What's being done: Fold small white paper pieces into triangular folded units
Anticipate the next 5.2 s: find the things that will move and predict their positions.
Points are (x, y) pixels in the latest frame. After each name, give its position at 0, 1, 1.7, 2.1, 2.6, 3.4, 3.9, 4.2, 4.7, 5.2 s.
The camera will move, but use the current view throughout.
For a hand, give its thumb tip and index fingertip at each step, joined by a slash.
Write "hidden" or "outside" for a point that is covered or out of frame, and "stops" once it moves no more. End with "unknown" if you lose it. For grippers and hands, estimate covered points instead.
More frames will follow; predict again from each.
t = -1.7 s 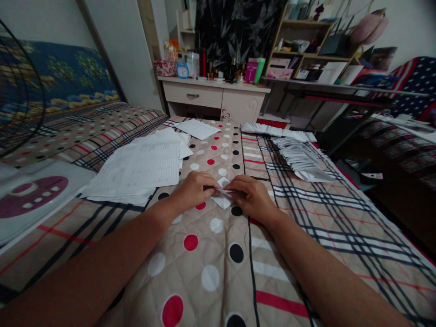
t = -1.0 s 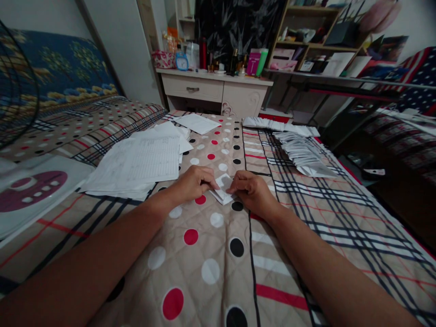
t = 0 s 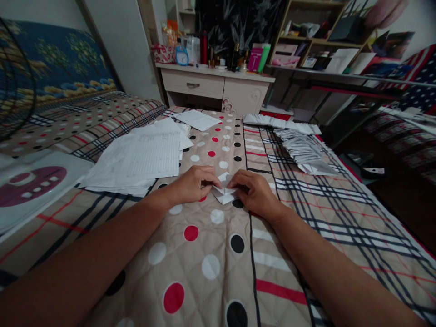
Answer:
left hand: (211, 185)/(223, 189) (211, 185)/(219, 194) (210, 188)/(216, 197) (219, 195)/(224, 194) (217, 192)/(222, 199) (214, 189)/(219, 197) (213, 191)/(216, 201) (212, 195)/(214, 204) (222, 197)/(220, 180) (226, 195)/(213, 193)
right hand: (239, 191)/(228, 189) (237, 190)/(225, 197) (240, 194)/(227, 198) (234, 191)/(225, 196) (237, 197)/(224, 201) (235, 194)/(226, 200) (238, 197)/(226, 204) (239, 201)/(227, 207) (226, 199)/(232, 178) (224, 196)/(232, 197)

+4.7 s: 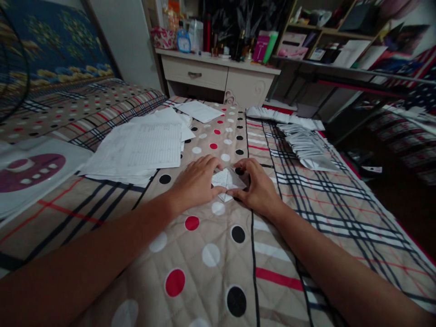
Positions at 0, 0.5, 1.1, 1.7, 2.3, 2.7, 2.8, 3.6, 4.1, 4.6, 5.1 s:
small folded white paper: (228, 182) (227, 178) (230, 185) (234, 184) (237, 174) (236, 172) (237, 172) (220, 184) (237, 167) (250, 153) (235, 169)
left hand: (224, 189)/(222, 172) (228, 187)/(215, 185) (231, 193)/(223, 184) (226, 184)/(217, 187) (238, 196)/(231, 187) (224, 177)/(220, 173) (225, 177)/(221, 173) (210, 156)/(207, 180) (227, 169)/(221, 177) (247, 182)/(238, 185) (233, 168)/(234, 160)
right hand: (228, 192)/(234, 170) (226, 188)/(233, 190) (234, 188)/(236, 194) (236, 186)/(243, 195) (246, 179)/(244, 184) (232, 187)/(233, 186) (231, 187)/(231, 189) (217, 201)/(227, 209) (261, 171)/(247, 170) (255, 160)/(256, 156) (236, 170)/(241, 167)

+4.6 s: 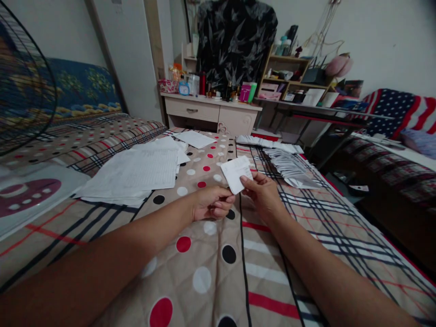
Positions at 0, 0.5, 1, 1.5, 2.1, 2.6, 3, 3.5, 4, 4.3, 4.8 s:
small folded white paper: (237, 174) (225, 189) (224, 195) (224, 200) (225, 196) (224, 201) (225, 202) (226, 204) (227, 205) stops
left hand: (236, 200)/(227, 203) (224, 189)/(225, 181) (224, 193)/(222, 189) (215, 191)/(221, 196) (220, 188)/(219, 188) (217, 196)/(222, 196) (216, 195)/(223, 197) (217, 195)/(222, 200) (219, 196)/(222, 202) (217, 198)/(220, 204) (221, 204)/(217, 205)
right hand: (241, 179)/(243, 176) (226, 190)/(231, 187) (231, 191)/(229, 189) (238, 196)/(228, 195) (233, 194)/(230, 192) (234, 199)/(229, 199) (235, 202)/(227, 201) (238, 199)/(227, 203) (236, 200)/(226, 204) (234, 200)/(225, 204) (236, 203)/(225, 206)

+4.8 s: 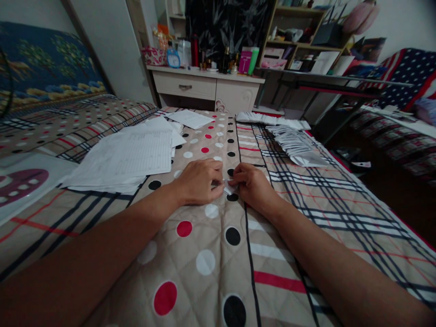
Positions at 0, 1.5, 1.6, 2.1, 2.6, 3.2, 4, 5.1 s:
small folded white paper: (228, 189) (227, 174) (227, 175) (228, 176) (229, 177) (231, 178) (232, 161) (228, 166)
left hand: (222, 186)/(218, 187) (231, 177)/(218, 175) (231, 177)/(218, 175) (230, 178)/(218, 175) (236, 174)/(225, 175) (233, 172)/(229, 174) (235, 170)/(228, 175) (225, 166)/(218, 173)
right hand: (239, 184)/(227, 187) (232, 172)/(232, 170) (233, 173)/(232, 171) (235, 172)/(236, 177) (234, 173)/(234, 178) (234, 174)/(234, 177) (240, 162)/(241, 172) (234, 161)/(227, 185)

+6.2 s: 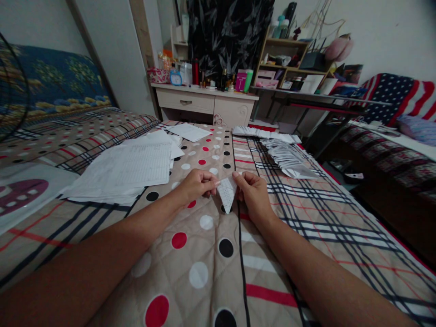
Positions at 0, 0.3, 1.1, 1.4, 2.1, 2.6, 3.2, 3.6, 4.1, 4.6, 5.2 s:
small folded white paper: (227, 192) (229, 194) (229, 183) (239, 181) (230, 183) (219, 179) (221, 181) (219, 183) (222, 182) (227, 176) (221, 181)
left hand: (222, 184)/(218, 189) (225, 187)/(220, 193) (221, 178)/(218, 186) (218, 180)/(218, 187) (233, 200)/(227, 194) (228, 185)/(219, 181) (225, 179)/(225, 173) (224, 179)/(226, 181) (227, 176)/(223, 173) (227, 171)/(224, 181) (217, 173)/(211, 184)
right hand: (233, 172)/(238, 187) (241, 168)/(243, 190) (224, 182)/(223, 183) (232, 180)/(232, 181) (231, 183)/(233, 191) (223, 182)/(227, 188) (225, 181)/(229, 192) (222, 186)/(231, 197) (224, 181)/(233, 197) (230, 177)/(233, 191) (223, 181)/(225, 194)

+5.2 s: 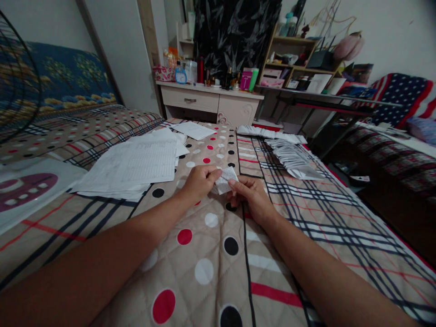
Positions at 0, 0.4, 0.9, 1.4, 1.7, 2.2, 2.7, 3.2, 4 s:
small folded white paper: (227, 180) (231, 180) (232, 185) (223, 188) (222, 191) (230, 180) (228, 183) (230, 183) (230, 187)
left hand: (222, 172)/(217, 183) (236, 180)/(227, 187) (237, 181)/(223, 192) (227, 170)/(221, 186) (229, 170)/(217, 188) (231, 177)/(232, 177) (228, 177)/(229, 177) (226, 177)/(228, 176) (224, 178)/(227, 178)
right hand: (229, 180)/(230, 193) (231, 179)/(238, 190) (235, 175)/(237, 191) (226, 183)/(232, 201) (223, 184)/(231, 199) (238, 176)/(237, 177) (234, 180)/(231, 181) (236, 179)/(233, 182) (242, 182)/(235, 181)

